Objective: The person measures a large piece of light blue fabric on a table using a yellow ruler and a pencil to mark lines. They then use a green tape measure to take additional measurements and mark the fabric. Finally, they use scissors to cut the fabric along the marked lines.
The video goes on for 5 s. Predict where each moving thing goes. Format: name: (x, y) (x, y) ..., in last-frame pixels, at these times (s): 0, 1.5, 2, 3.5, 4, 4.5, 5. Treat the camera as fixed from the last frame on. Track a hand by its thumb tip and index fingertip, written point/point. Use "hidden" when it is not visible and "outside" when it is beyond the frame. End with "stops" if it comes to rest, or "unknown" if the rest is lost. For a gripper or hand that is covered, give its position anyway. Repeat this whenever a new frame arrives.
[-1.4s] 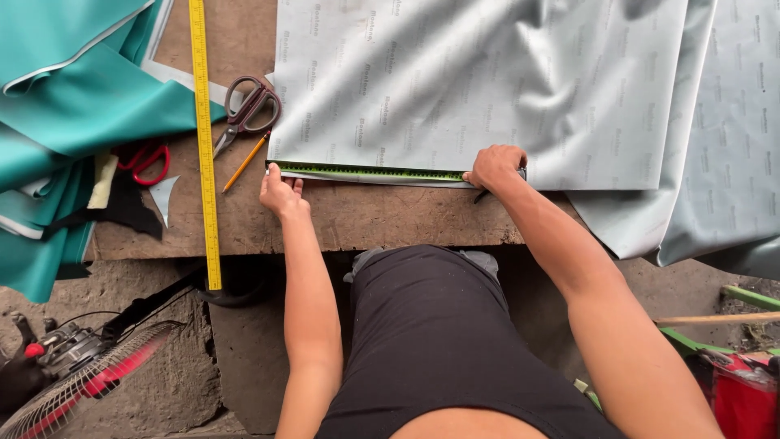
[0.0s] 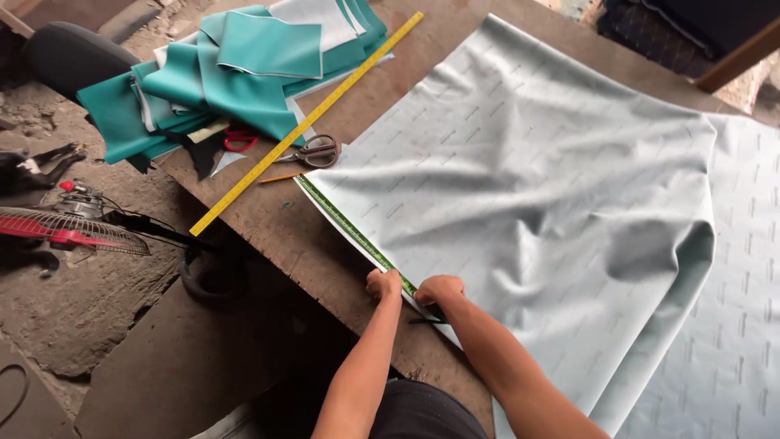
green tape measure: (360, 239) (360, 199) (363, 189) (352, 175) (364, 185) (375, 201) (370, 196)
large light blue fabric: (542, 219) (525, 258) (509, 250) (538, 258) (533, 288) (531, 309) (525, 306)
left hand: (389, 275)/(387, 274) (350, 184)/(348, 186) (344, 157)/(344, 157) (408, 260)/(396, 256) stops
right hand: (420, 296)/(432, 295) (426, 281)/(450, 302) (418, 275)/(442, 301) (419, 281)/(432, 287) (429, 287)/(446, 298) (459, 336)/(478, 358) (460, 340)/(473, 354)

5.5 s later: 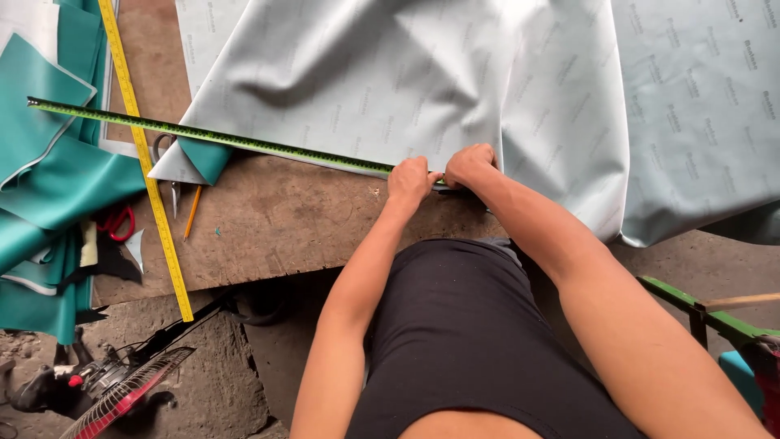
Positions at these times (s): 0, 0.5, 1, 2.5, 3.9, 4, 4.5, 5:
green tape measure: (268, 146) (289, 151) (303, 154) (300, 156) (343, 162) (342, 162) (350, 164) (349, 163)
large light blue fabric: (487, 91) (498, 103) (505, 114) (488, 121) (488, 128) (487, 128) (480, 132) (478, 131)
right hand: (462, 181)/(468, 172) (446, 191)/(472, 182) (586, 213)/(653, 198) (494, 207)/(496, 187) (657, 215)/(675, 227) (658, 218)/(691, 218) (536, 228)/(558, 207) (563, 227)/(578, 222)

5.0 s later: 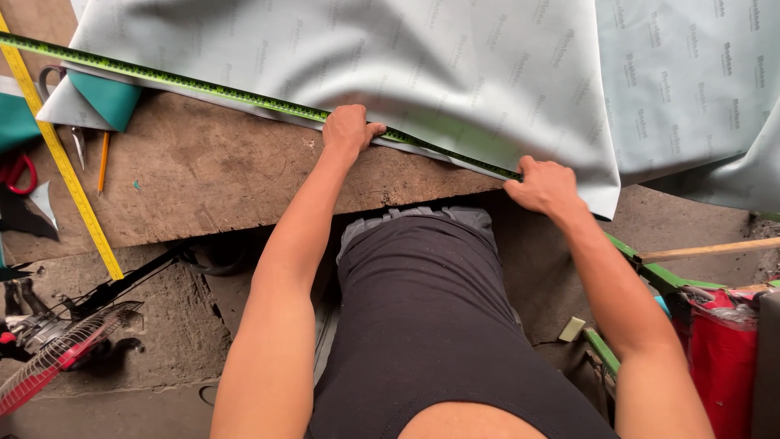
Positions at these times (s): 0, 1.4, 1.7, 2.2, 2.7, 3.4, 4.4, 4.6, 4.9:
green tape measure: (280, 106) (292, 108) (294, 106) (288, 105) (280, 102) (251, 93) (251, 95) (247, 93) (256, 96)
large light blue fabric: (427, 73) (436, 81) (440, 82) (441, 80) (434, 70) (437, 59) stops
left hand: (383, 131)/(360, 132) (381, 130)/(358, 132) (382, 129)/(358, 131) (383, 129)/(358, 129) (382, 129)/(359, 127) (382, 129)/(357, 128) (299, 122)/(298, 126) (295, 115)/(285, 124) (292, 116)/(284, 123)
right hand: (509, 183)/(525, 178) (515, 170)/(546, 177) (513, 169)/(531, 176) (499, 169)/(531, 177) (498, 161)/(501, 159) (492, 160)/(502, 165) stops

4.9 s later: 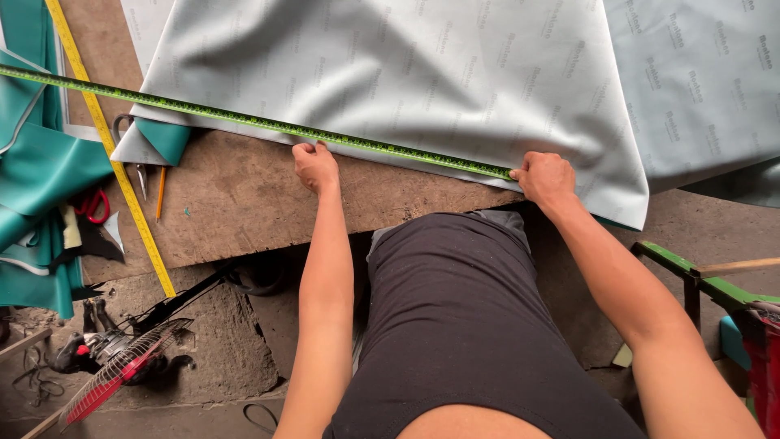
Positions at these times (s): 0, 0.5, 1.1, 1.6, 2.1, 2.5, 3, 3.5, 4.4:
green tape measure: (286, 128) (298, 132) (336, 143) (369, 149) (373, 146) (360, 144) (342, 151) (354, 133) (350, 123)
large light blue fabric: (451, 85) (453, 87) (468, 101) (549, 90) (560, 86) (559, 82) (536, 97) (534, 112) (490, 108)
left hand: (319, 143)/(312, 150) (439, 179)/(425, 186) (465, 174)/(458, 184) (480, 175)/(476, 183) (481, 170)/(477, 178) (485, 173)/(480, 180) (465, 179)/(463, 185) (418, 151)/(413, 159) (377, 141)/(373, 141)
right hand: (514, 175)/(525, 179) (514, 178)/(528, 180) (515, 174)/(530, 178) (512, 176)/(531, 179) (513, 178)/(530, 180) (513, 179)/(531, 181) (573, 239)/(574, 242) (523, 230)/(539, 221) (449, 235)/(464, 232)

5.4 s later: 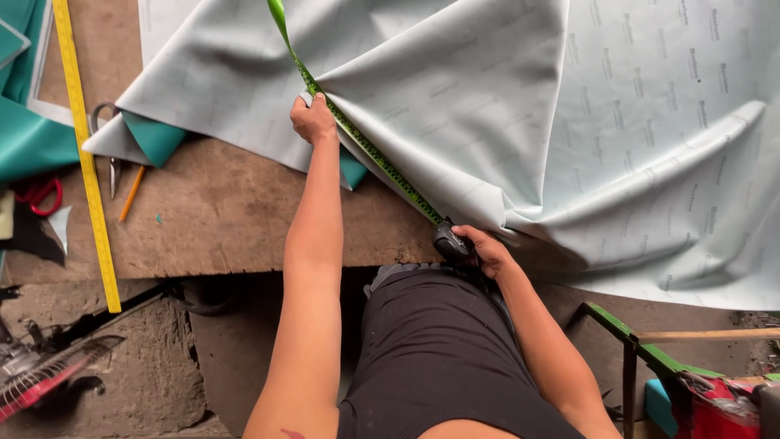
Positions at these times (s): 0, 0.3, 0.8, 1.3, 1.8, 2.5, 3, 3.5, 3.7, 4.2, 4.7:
green tape measure: (353, 134) (345, 112) (354, 113) (355, 125) (360, 128) (360, 129) (365, 132) (362, 132) (359, 130) (364, 132) (365, 132)
large light blue fabric: (487, 128) (487, 110) (466, 113) (472, 120) (472, 124) (467, 126) (464, 126) (464, 133) stops
left hand: (317, 97)/(316, 96) (310, 67)/(308, 68) (310, 63)/(313, 71) (294, 78)/(293, 78) (293, 77)/(293, 77) (289, 85)/(287, 87) (292, 83)/(288, 83) (290, 84)/(287, 84) (290, 84)/(286, 84) (291, 84)/(287, 86) (292, 82)/(287, 98)
right hand: (452, 228)/(454, 234) (449, 209)/(439, 215) (408, 216)/(432, 186) (463, 222)/(477, 212) (475, 210)/(513, 229) (493, 206)/(513, 241) (485, 212)/(515, 239) stops

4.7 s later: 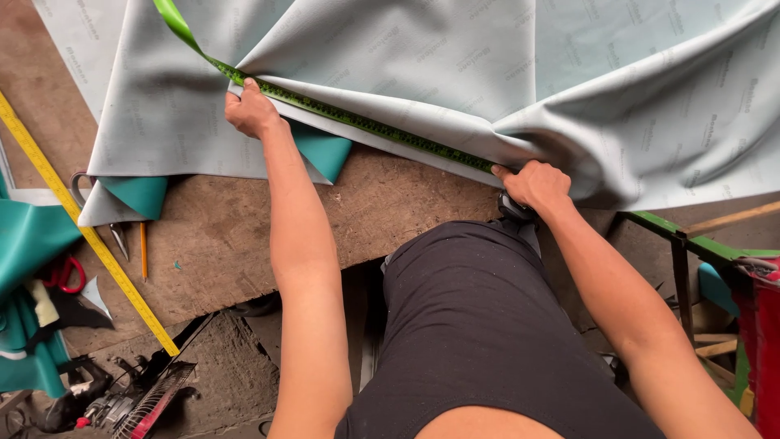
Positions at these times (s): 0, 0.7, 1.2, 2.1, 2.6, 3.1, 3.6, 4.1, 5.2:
green tape measure: (341, 116) (340, 115) (331, 114) (357, 116) (385, 110) (386, 116) (373, 98) (334, 95) (386, 172)
large light blue fabric: (451, 85) (448, 89) (464, 71) (498, 81) (502, 79) (511, 76) (504, 60) (492, 39) (513, 85)
left hand: (246, 84)/(248, 105) (248, 85)/(241, 111) (298, 102)/(299, 125) (444, 144)/(417, 153) (450, 152)/(421, 156) (445, 153)/(432, 156) (436, 137)/(422, 134) (391, 119)/(370, 113) (393, 169)/(376, 170)
right hand: (494, 164)/(529, 180) (495, 163)/(528, 178) (502, 168)/(519, 178) (513, 166)/(516, 168) (512, 168)/(518, 168) (528, 167)/(527, 172) (490, 173)/(518, 173) (482, 158)/(496, 156) (485, 174)/(524, 165)

